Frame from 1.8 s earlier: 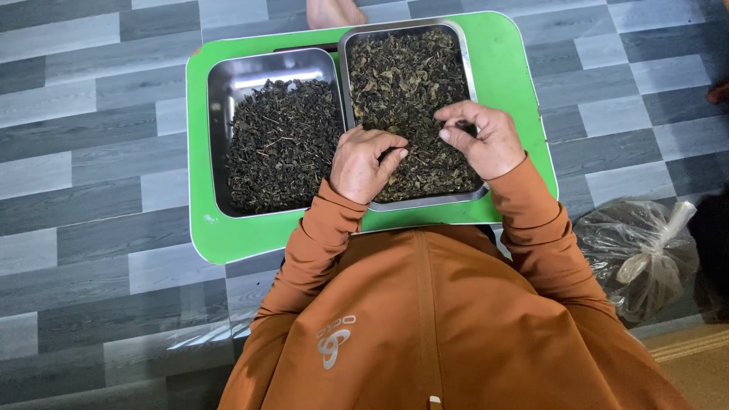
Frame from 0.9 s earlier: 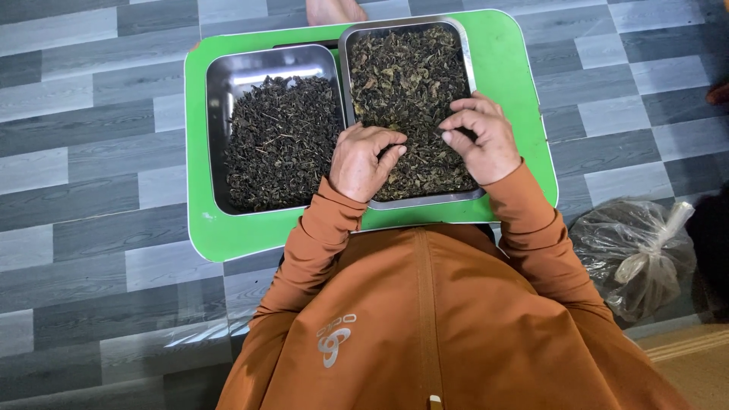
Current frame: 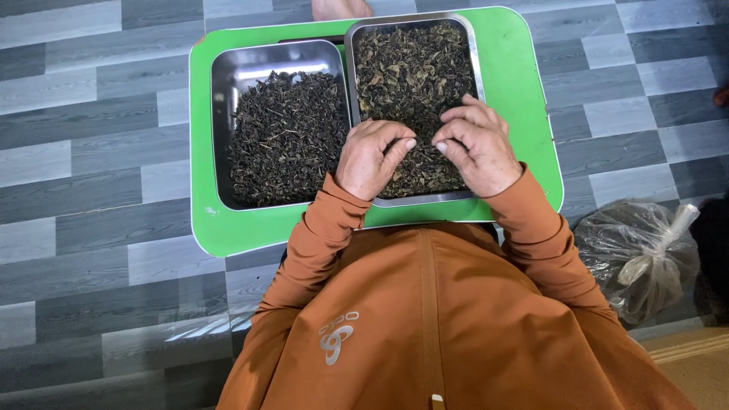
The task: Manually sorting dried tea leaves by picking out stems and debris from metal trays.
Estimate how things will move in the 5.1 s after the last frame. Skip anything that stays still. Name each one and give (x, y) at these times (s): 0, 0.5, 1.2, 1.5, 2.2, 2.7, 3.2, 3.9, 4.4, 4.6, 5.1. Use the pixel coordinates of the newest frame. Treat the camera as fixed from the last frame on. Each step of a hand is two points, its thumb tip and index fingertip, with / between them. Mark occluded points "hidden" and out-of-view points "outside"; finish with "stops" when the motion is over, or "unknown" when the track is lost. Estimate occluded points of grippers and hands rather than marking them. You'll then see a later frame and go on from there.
left hand: (411, 142)/(412, 141) (317, 121)/(317, 121) (334, 121)/(326, 108) (409, 148)/(413, 141) (411, 151)/(406, 122) (396, 164)/(398, 148) (397, 168)/(398, 158) (401, 163)/(378, 128) (402, 169)/(391, 145) (401, 167)/(382, 137) (404, 175)/(398, 144)
right hand: (437, 143)/(435, 143) (477, 137)/(477, 135) (464, 140)/(465, 136) (430, 165)/(435, 153) (448, 136)/(428, 118) (462, 152)/(452, 145) (419, 157)/(421, 149) (428, 126)/(426, 130) (412, 134)/(406, 146) (452, 136)/(430, 144) (419, 139)/(396, 141)

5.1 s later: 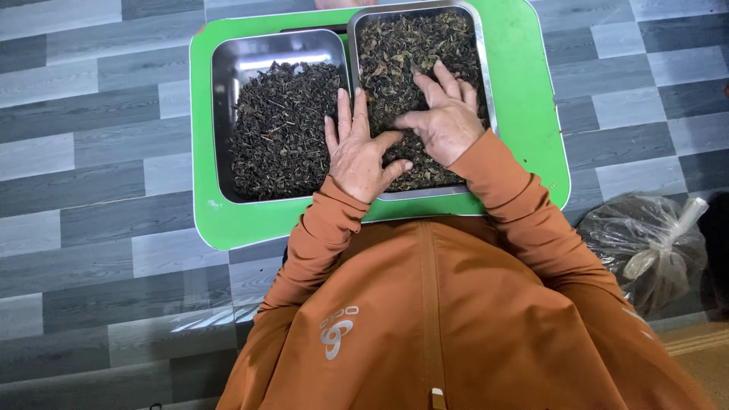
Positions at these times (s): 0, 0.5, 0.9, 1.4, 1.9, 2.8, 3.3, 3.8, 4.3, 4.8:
dark tea leaf with stem: hidden hidden hidden hidden (420, 121) (409, 141) (408, 135) stops
left hand: (406, 167)/(400, 135) (407, 163)/(391, 138) (404, 165)/(391, 136) (404, 164)/(390, 132) (405, 149)/(399, 112) (407, 145)/(405, 140) (399, 139)/(400, 141) (394, 138)/(400, 150) (395, 140)/(400, 136) (398, 142)/(400, 139)
right hand: (421, 130)/(398, 133) (438, 119)/(435, 118) (420, 129)/(423, 124) (418, 133)/(420, 126) (426, 128)/(424, 123) (408, 132)/(409, 147) (429, 121)/(419, 136) (409, 139)/(402, 123) (412, 131)/(415, 129) (422, 124)/(418, 136)

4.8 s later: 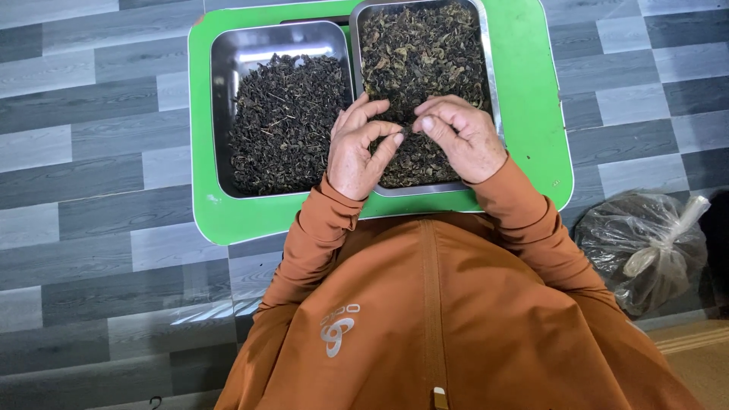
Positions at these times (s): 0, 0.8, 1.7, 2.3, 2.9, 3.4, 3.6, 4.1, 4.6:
left hand: (399, 136)/(401, 133) (388, 129)/(394, 123) (403, 122)/(405, 93) (404, 117)/(397, 125) (377, 124)/(383, 112) (387, 122)/(395, 109) (407, 114)/(409, 91) (411, 104)/(414, 102) (384, 99)/(391, 91)
right hand: (424, 118)/(420, 130) (448, 119)/(447, 103) (459, 126)/(463, 102) (467, 110)/(467, 102) (429, 111)/(416, 99) (424, 98)/(420, 94) (421, 94)/(417, 95) (418, 96)/(414, 105) (435, 75)/(432, 69)

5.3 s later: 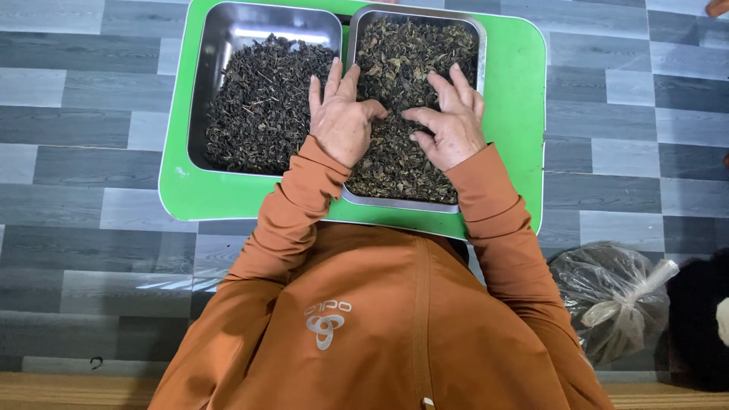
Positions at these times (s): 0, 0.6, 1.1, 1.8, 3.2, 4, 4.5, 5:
thin dried tea sprig: hidden hidden hidden (424, 113) (415, 118) (420, 122) (383, 101) hidden
left hand: (368, 114)/(380, 112) (374, 124)/(385, 115) (391, 126)/(398, 120) (405, 124)/(406, 119) (398, 115)/(401, 119) (416, 116)/(424, 117) (373, 103)/(375, 102) (295, 101)/(296, 68)
right hand: (417, 139)/(406, 119) (424, 122)/(429, 120) (433, 119)/(435, 113) (438, 113)/(439, 112) (432, 118)/(427, 124) (425, 122)/(421, 126) (441, 108)/(439, 110) (452, 114)/(449, 90)

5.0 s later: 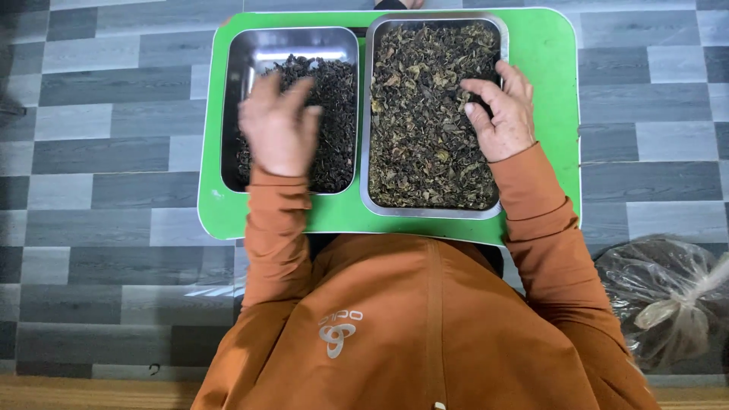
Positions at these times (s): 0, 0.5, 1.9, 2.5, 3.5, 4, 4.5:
small dark tea stem: hidden hidden hidden (445, 105) (449, 133) (369, 130) hidden
left hand: (312, 111)/(309, 81) (416, 132)/(383, 88) (427, 187)/(430, 178) (426, 190)/(429, 181) (447, 141)/(443, 132) (364, 133)/(363, 133) (303, 121)/(302, 115)
right hand: (469, 109)/(464, 85) (467, 106)/(465, 82) (419, 115)/(409, 119) (450, 111)/(449, 103) (458, 134)/(453, 124) (469, 139)/(468, 133) (456, 112)/(454, 91)

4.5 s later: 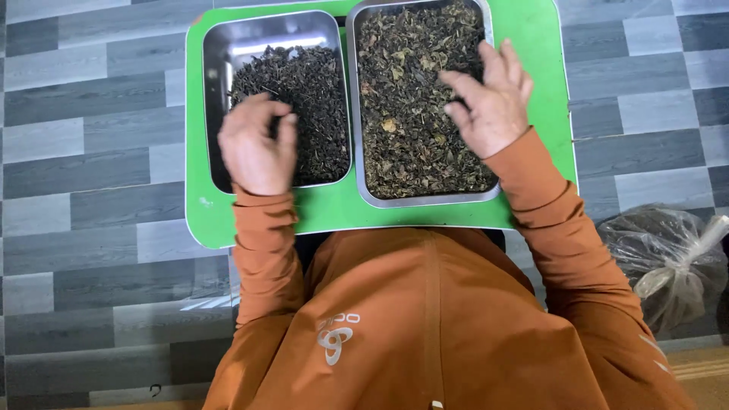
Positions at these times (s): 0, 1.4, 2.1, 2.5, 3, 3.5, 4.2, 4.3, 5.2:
small dark tea stem: hidden (417, 99) (434, 131) hidden hidden hidden hidden hidden hidden
left hand: (285, 120)/(283, 114) (414, 177)/(421, 169) (429, 136)/(435, 118) (355, 105)/(343, 102) (268, 122)/(254, 101) (342, 128)/(340, 125) (403, 164)/(406, 157) stops
right hand: (444, 98)/(441, 76) (422, 103)/(423, 97) (437, 130)/(424, 126) (441, 87)/(446, 86) (436, 107)/(435, 101) (453, 109)/(449, 102) (470, 84)/(458, 75) (444, 93)/(444, 96) (445, 114)/(442, 107)

